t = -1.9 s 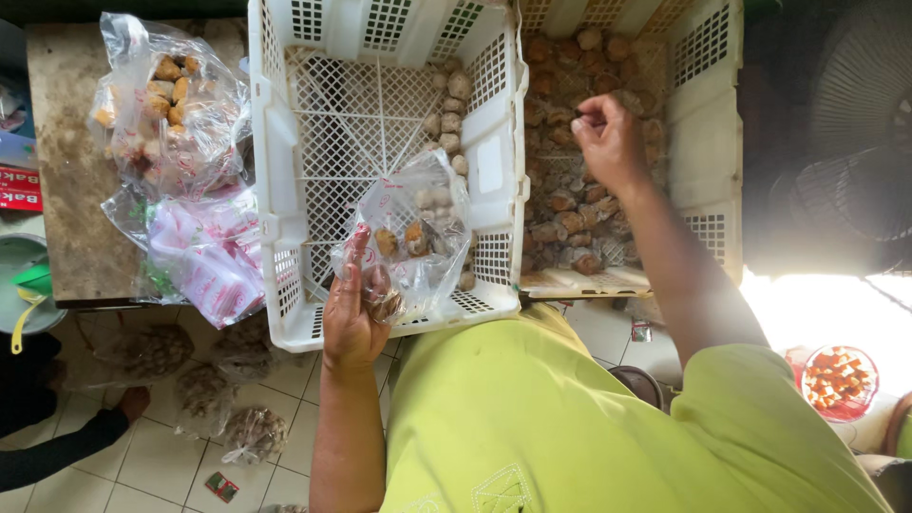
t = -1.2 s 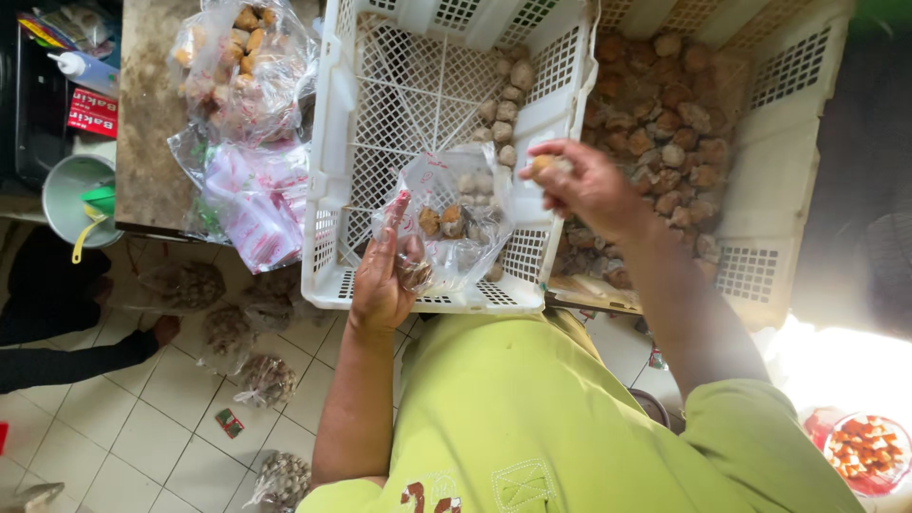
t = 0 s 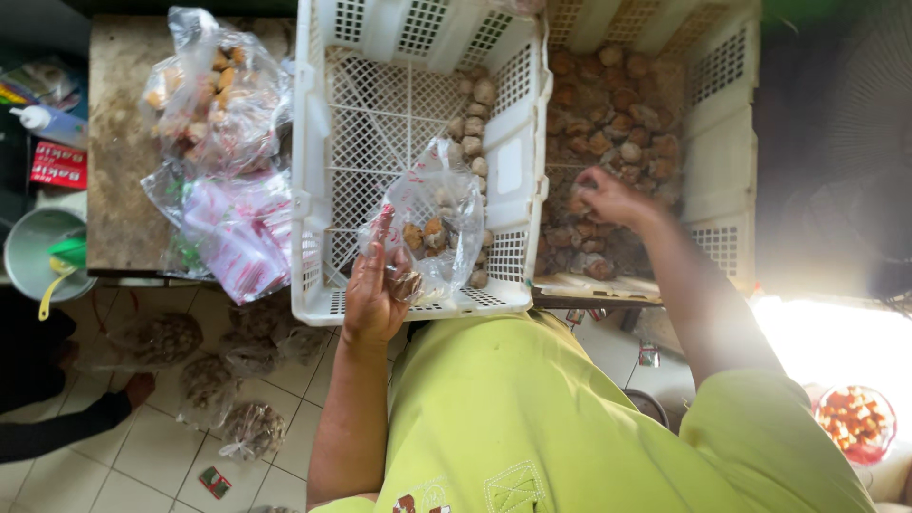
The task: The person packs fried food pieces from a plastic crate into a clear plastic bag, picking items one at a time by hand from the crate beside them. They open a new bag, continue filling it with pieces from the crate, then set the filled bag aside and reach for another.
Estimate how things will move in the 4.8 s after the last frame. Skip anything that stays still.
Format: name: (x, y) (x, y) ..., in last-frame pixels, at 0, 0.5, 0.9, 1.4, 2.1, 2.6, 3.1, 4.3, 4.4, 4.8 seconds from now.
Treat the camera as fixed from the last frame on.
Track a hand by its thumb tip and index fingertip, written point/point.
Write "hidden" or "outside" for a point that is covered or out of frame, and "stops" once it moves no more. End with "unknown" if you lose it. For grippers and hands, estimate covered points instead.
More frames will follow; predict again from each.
fried food piece: (581, 201) (435, 224) hidden hidden hidden hidden hidden hidden hidden hidden
fried food piece: hidden hidden hidden (617, 186) (438, 231) hidden hidden hidden hidden hidden
left hand: (374, 245)/(391, 217) (366, 241)/(390, 224) (345, 251)/(367, 218) (345, 252)/(367, 221) (359, 244)/(384, 211) (354, 247)/(381, 231) (353, 248)/(375, 216) (354, 257)/(374, 223) (355, 257)/(374, 222) (361, 258)/(382, 222)
right hand: (576, 189)/(573, 183) (440, 213)/(433, 196) (588, 178)/(573, 168) (615, 204)/(610, 183) (467, 252)/(457, 231) (587, 225)/(573, 216) (536, 210)/(517, 206) (572, 173)/(565, 165) (555, 164)/(548, 144) (555, 147)/(551, 145)

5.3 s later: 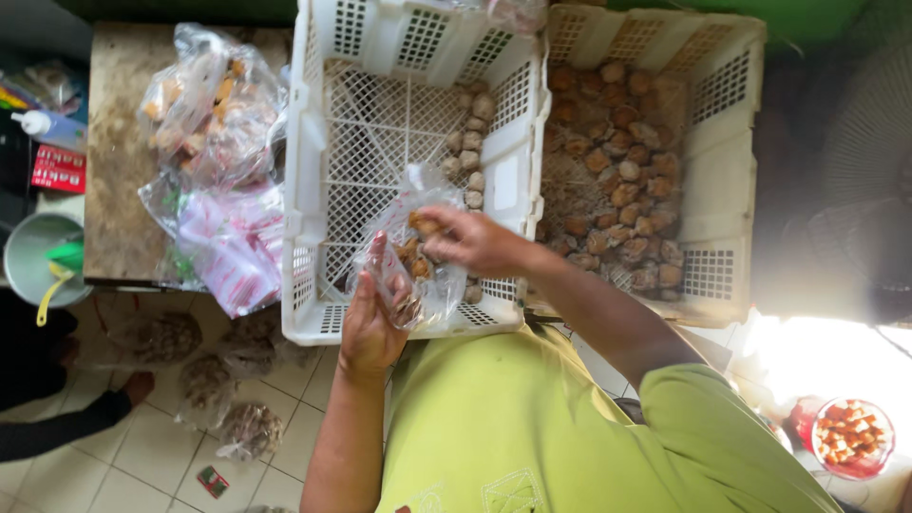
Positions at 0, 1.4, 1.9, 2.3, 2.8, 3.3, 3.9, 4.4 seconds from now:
left hand: (360, 273)/(383, 237) (351, 279)/(373, 239) (347, 278)/(368, 241) (346, 282)/(367, 241) (341, 283)/(360, 244) stops
right hand: (440, 242)/(429, 215) (475, 236)/(467, 218) (560, 164)/(552, 136) (527, 162)/(527, 140) (541, 103)/(547, 89) (577, 111)/(564, 111) (546, 82)/(546, 72) (556, 108)/(559, 94)

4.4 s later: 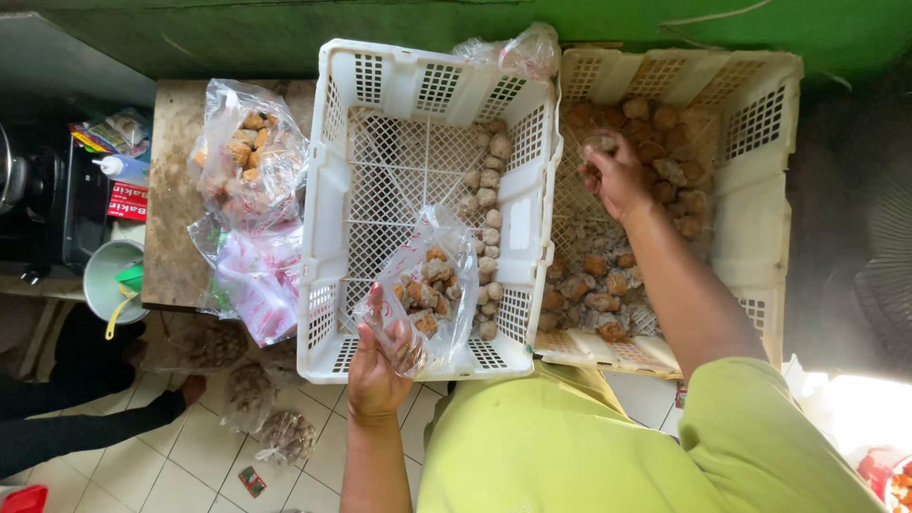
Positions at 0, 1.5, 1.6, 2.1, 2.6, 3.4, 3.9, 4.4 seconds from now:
fried food piece: hidden (599, 171) (513, 221) hidden hidden hidden hidden hidden
left hand: (357, 325)/(379, 286) (377, 317)/(398, 278) (374, 317)/(396, 278) (356, 329)/(375, 286) (355, 331)/(371, 290) (353, 310)/(370, 271) (360, 322)/(375, 283) (363, 326)/(377, 287)
right hand: (576, 145)/(581, 131) (597, 159)/(592, 152) (512, 222)/(507, 213) (583, 122)/(591, 103) (593, 129)/(589, 109) (472, 308)/(471, 275) (618, 188)/(626, 154) (588, 160)/(588, 152)

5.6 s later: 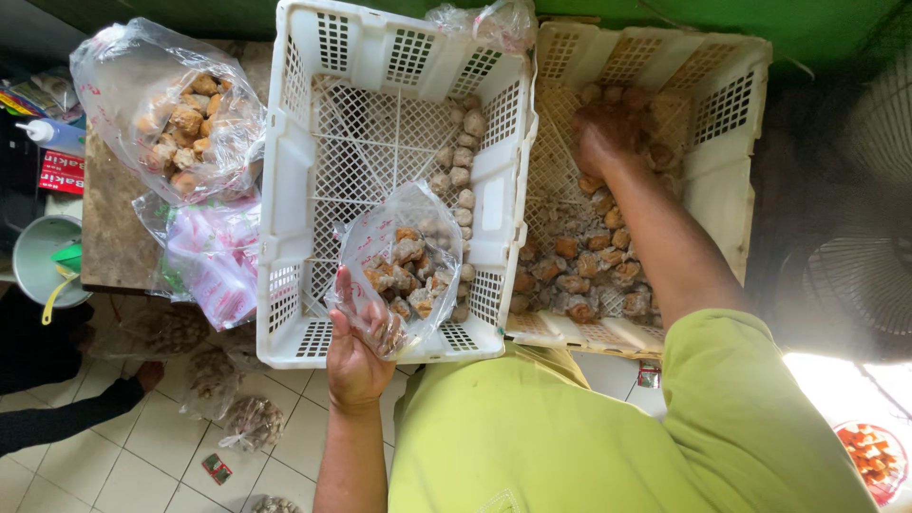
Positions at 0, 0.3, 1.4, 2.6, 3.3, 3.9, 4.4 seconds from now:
fried food piece: hidden hidden hidden hidden hidden (577, 197) (407, 282)
left hand: (331, 314)/(345, 272) (330, 313)/(344, 271) (335, 311)/(354, 268) (336, 307)/(355, 263) (341, 306)/(364, 263) (349, 302)/(371, 260) (346, 306)/(364, 262)
right hand: (584, 117)/(593, 92) (536, 146)/(542, 128) (595, 129)/(595, 109) (547, 160)/(556, 130) (598, 164)/(597, 175) (599, 202)/(575, 177) (472, 255)/(455, 234)

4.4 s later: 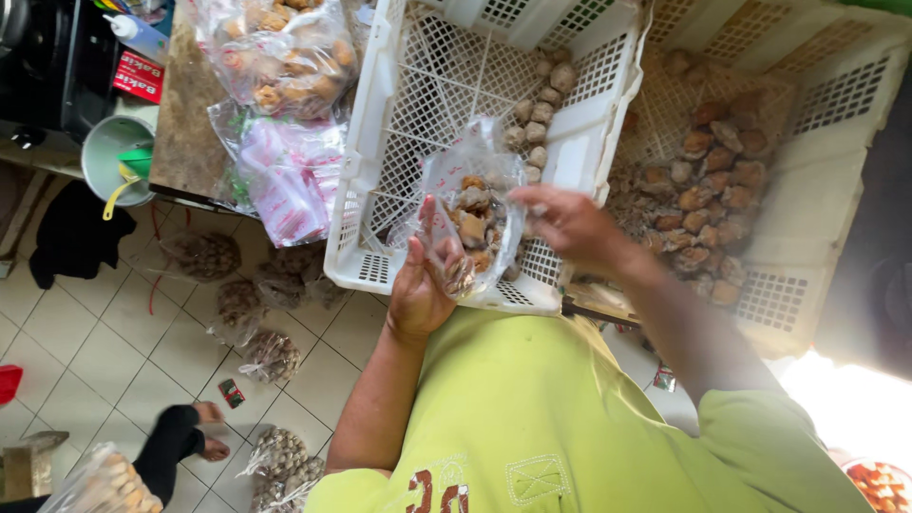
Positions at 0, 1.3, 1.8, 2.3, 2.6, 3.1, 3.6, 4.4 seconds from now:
fried food piece: hidden hidden hidden (691, 195) (556, 216) hidden hidden hidden
left hand: (409, 240)/(430, 201) (413, 235)/(437, 196) (412, 238)/(436, 200) (389, 249)/(405, 209) (397, 246)/(415, 208) stops
right hand: (537, 214)/(523, 190) (484, 250)/(479, 217) (704, 223)/(716, 201) (677, 197)/(682, 185) (563, 234)/(554, 211) (711, 188)/(709, 159) (619, 184)/(618, 167) (689, 213)/(688, 195)

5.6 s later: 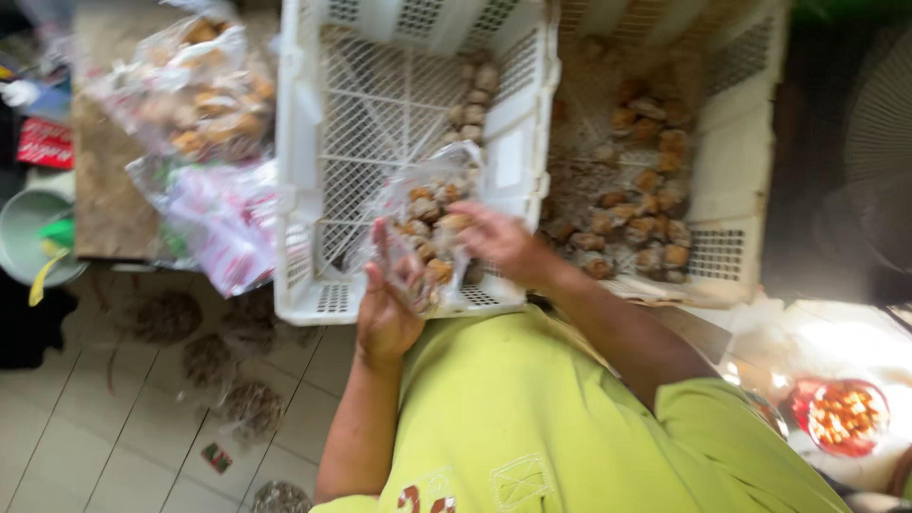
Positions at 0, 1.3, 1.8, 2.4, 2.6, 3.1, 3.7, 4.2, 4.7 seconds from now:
fried food piece: hidden hidden hidden (638, 119) (592, 152) hidden hidden hidden hidden
left hand: (365, 266)/(381, 224) (360, 269)/(375, 224) (357, 270)/(370, 226) (355, 273)/(366, 228) (360, 268)/(375, 224) (359, 268)/(372, 225) (356, 272)/(368, 226) (350, 275)/(360, 234) (355, 277)/(364, 236)
right hand: (471, 239)/(454, 220) (595, 194)/(577, 160) (590, 129)/(589, 110) (635, 118)/(634, 100) (604, 157)/(586, 131) (588, 129)/(584, 115) (599, 133)/(598, 119) (615, 89)/(612, 69) (656, 92)/(664, 73)

